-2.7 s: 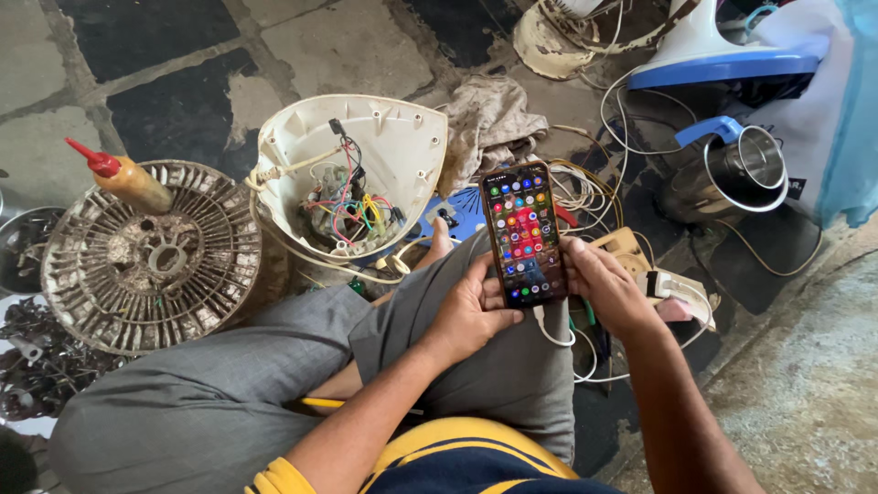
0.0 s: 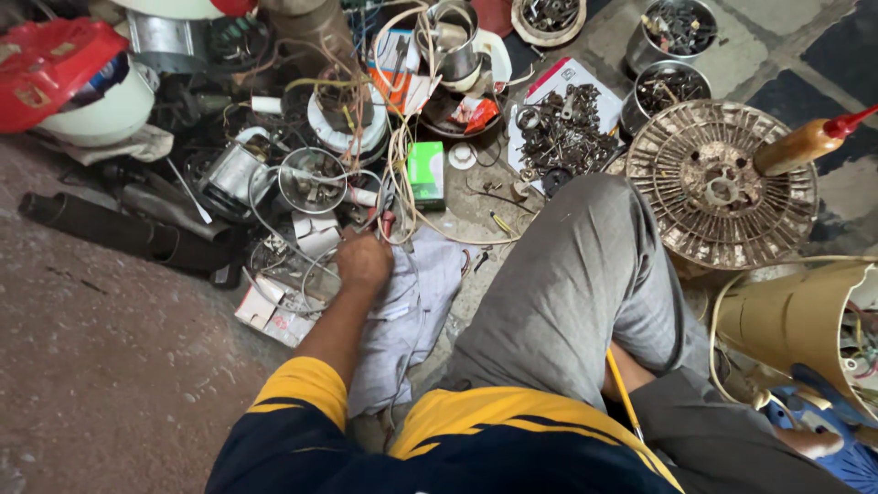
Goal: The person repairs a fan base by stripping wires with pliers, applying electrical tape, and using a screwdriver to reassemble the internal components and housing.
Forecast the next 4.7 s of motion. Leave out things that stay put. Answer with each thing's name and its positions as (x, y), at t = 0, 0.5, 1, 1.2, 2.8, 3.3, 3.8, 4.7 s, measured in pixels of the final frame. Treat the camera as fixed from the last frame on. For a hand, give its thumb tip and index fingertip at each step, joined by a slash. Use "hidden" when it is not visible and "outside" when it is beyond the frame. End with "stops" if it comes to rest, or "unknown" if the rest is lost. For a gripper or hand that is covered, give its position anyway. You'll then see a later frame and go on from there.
red-handled pliers: (383, 225) (385, 221) (410, 244) (444, 252) (584, 364) (508, 333) outside outside
cream plastic appliance housing with wiring: (816, 333) (816, 333) (816, 333) (816, 333) (816, 333) (816, 333) (816, 333) (839, 401)
grey electrical cable: (281, 240) (281, 240) hidden hidden (552, 291) (665, 369) (633, 362) (626, 307)
left hand: (385, 241)/(368, 238) (387, 244)/(375, 242) (434, 245)/(391, 247) (490, 266)/(450, 256) (491, 300)/(471, 302) (540, 306)/(526, 325) outside outside

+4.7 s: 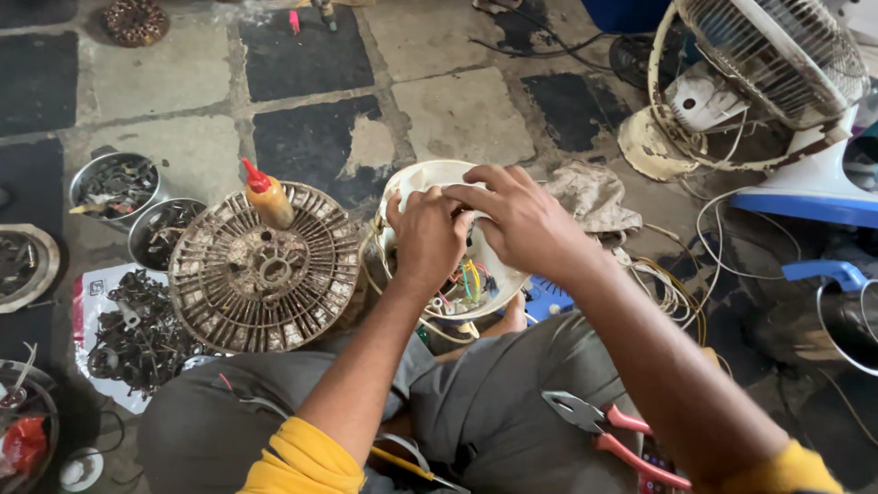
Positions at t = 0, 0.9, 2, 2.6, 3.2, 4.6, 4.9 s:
right hand: (489, 222)/(462, 191) (489, 170)/(503, 176) (501, 189)/(492, 185) (534, 200)/(525, 189) (580, 195)/(574, 180) (500, 375)/(499, 374) (460, 483)/(465, 481)

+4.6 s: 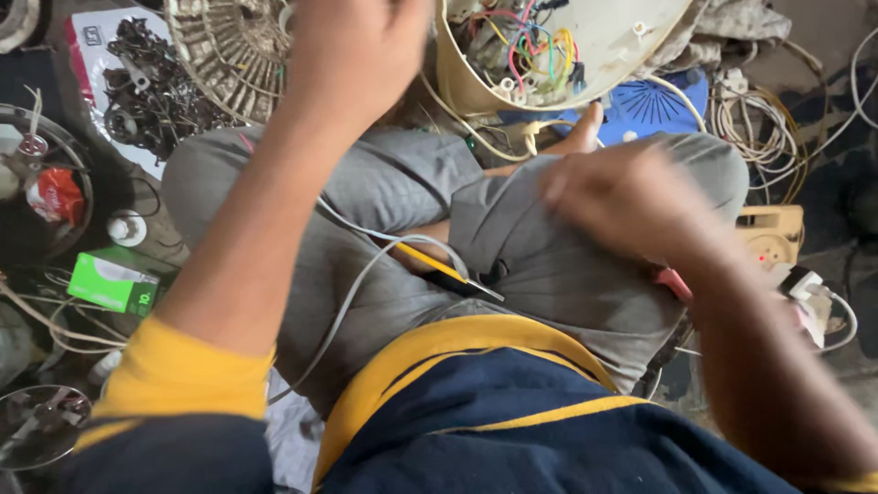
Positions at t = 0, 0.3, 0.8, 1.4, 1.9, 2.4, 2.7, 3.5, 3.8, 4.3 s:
black electrical tape roll: hidden hidden hidden (424, 192) (498, 173) (510, 147) (496, 165) (390, 97) outside (474, 215)
right hand: (575, 192)/(570, 192) (488, 293)/(492, 292) (466, 279)/(465, 278) (517, 189)/(505, 169) (530, 198)/(520, 180) (528, 198)/(533, 173) (515, 209)/(527, 206) (422, 134)/(423, 91) (392, 77)/(398, 83) (525, 170)/(504, 130)

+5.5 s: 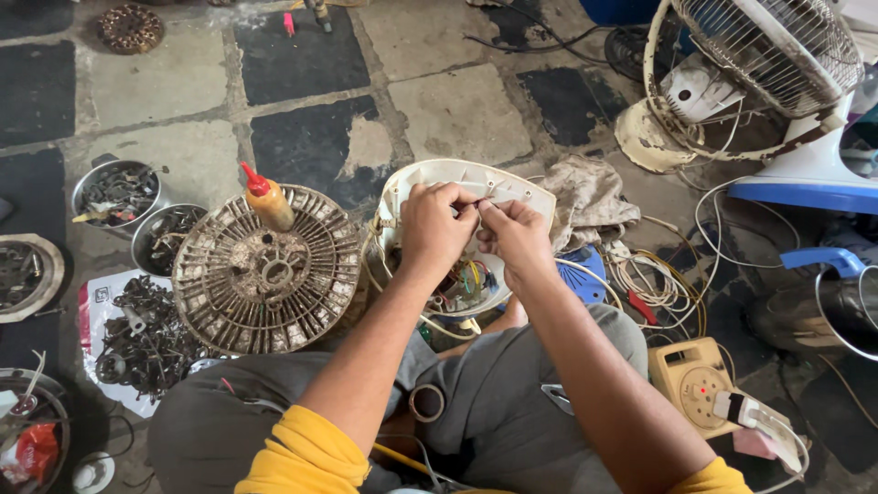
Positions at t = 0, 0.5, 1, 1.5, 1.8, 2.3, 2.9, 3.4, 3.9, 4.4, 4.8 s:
left hand: (474, 208)/(471, 201) (480, 206)/(473, 202) (475, 208)/(476, 202) (479, 207)/(475, 201) (479, 206)/(472, 201) (478, 204)/(471, 198) (475, 206)/(474, 198) (476, 205)/(473, 197) (476, 211)/(476, 200) (467, 214)/(468, 211) (481, 222)/(466, 175)
right hand: (486, 202)/(484, 211) (498, 220)/(502, 191) (494, 195)/(495, 214) (500, 214)/(500, 206) (497, 201)/(491, 215) (493, 210)/(497, 204) (493, 198)/(497, 204) (497, 214)/(496, 207) (490, 211)/(497, 204) (489, 209)/(493, 215) (544, 205)/(532, 215)

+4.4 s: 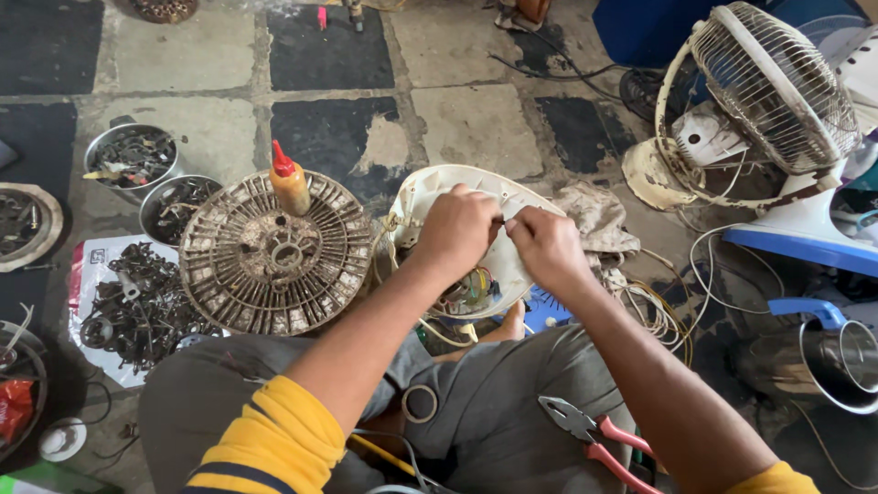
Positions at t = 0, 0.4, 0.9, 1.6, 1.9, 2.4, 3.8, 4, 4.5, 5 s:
red-handled pliers: (598, 438) (598, 438) (598, 438) (598, 438) (641, 455) (634, 420) (502, 267) (496, 265) (496, 269) (504, 263)
left hand: (491, 226)/(492, 223) (503, 235)/(495, 188) (368, 331)/(368, 305) (176, 362)/(169, 347) (234, 340)/(231, 329) (465, 283)/(445, 248) (503, 317)/(465, 288) (501, 314)/(465, 282) (492, 335)/(447, 276) (478, 336)/(450, 297)
right hand: (513, 224)/(516, 230) (566, 228)/(552, 236) (536, 250)/(521, 213) (453, 454)/(438, 432) (546, 454)/(540, 420) (645, 468)/(645, 442) (550, 316)/(518, 264) (542, 312)/(513, 264) (541, 315)/(517, 273) (558, 286)/(541, 265)

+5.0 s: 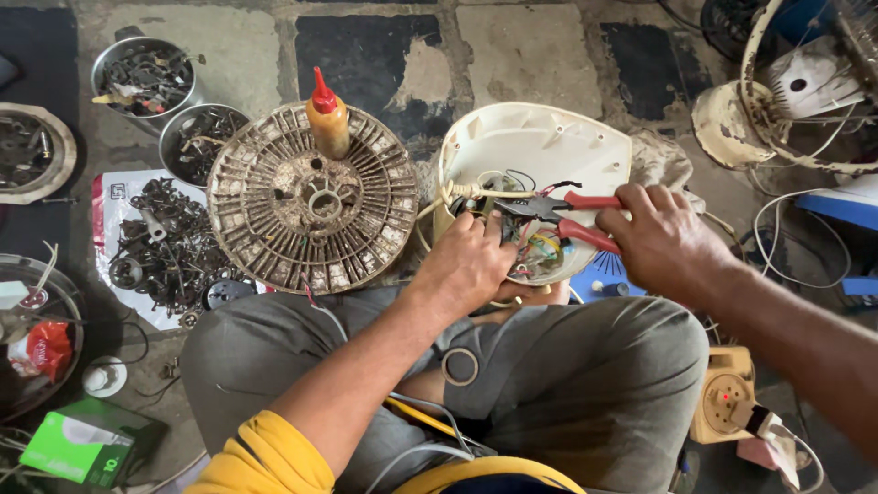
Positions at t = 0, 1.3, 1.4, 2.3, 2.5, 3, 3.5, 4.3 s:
red-handled pliers: (564, 214) (664, 239) (690, 281) (617, 457) (611, 476) stops
cream plastic appliance housing with wiring: (530, 192) (522, 183) (523, 182) (528, 181) (528, 177) (516, 175) (508, 180) (504, 177)
left hand: (530, 292)/(501, 249) (498, 237)/(503, 230) (494, 231)/(504, 225) (524, 227)/(514, 220) (544, 207)/(542, 193) (554, 205)/(553, 203) (553, 209)/(548, 213) (551, 219)/(556, 216)
right hand: (621, 244)/(605, 219) (689, 305)/(681, 257) (714, 350)/(699, 300) outside/(655, 490) (651, 440)/(654, 421) (590, 241)/(574, 222) (582, 249)/(562, 230) (561, 260)/(561, 230)

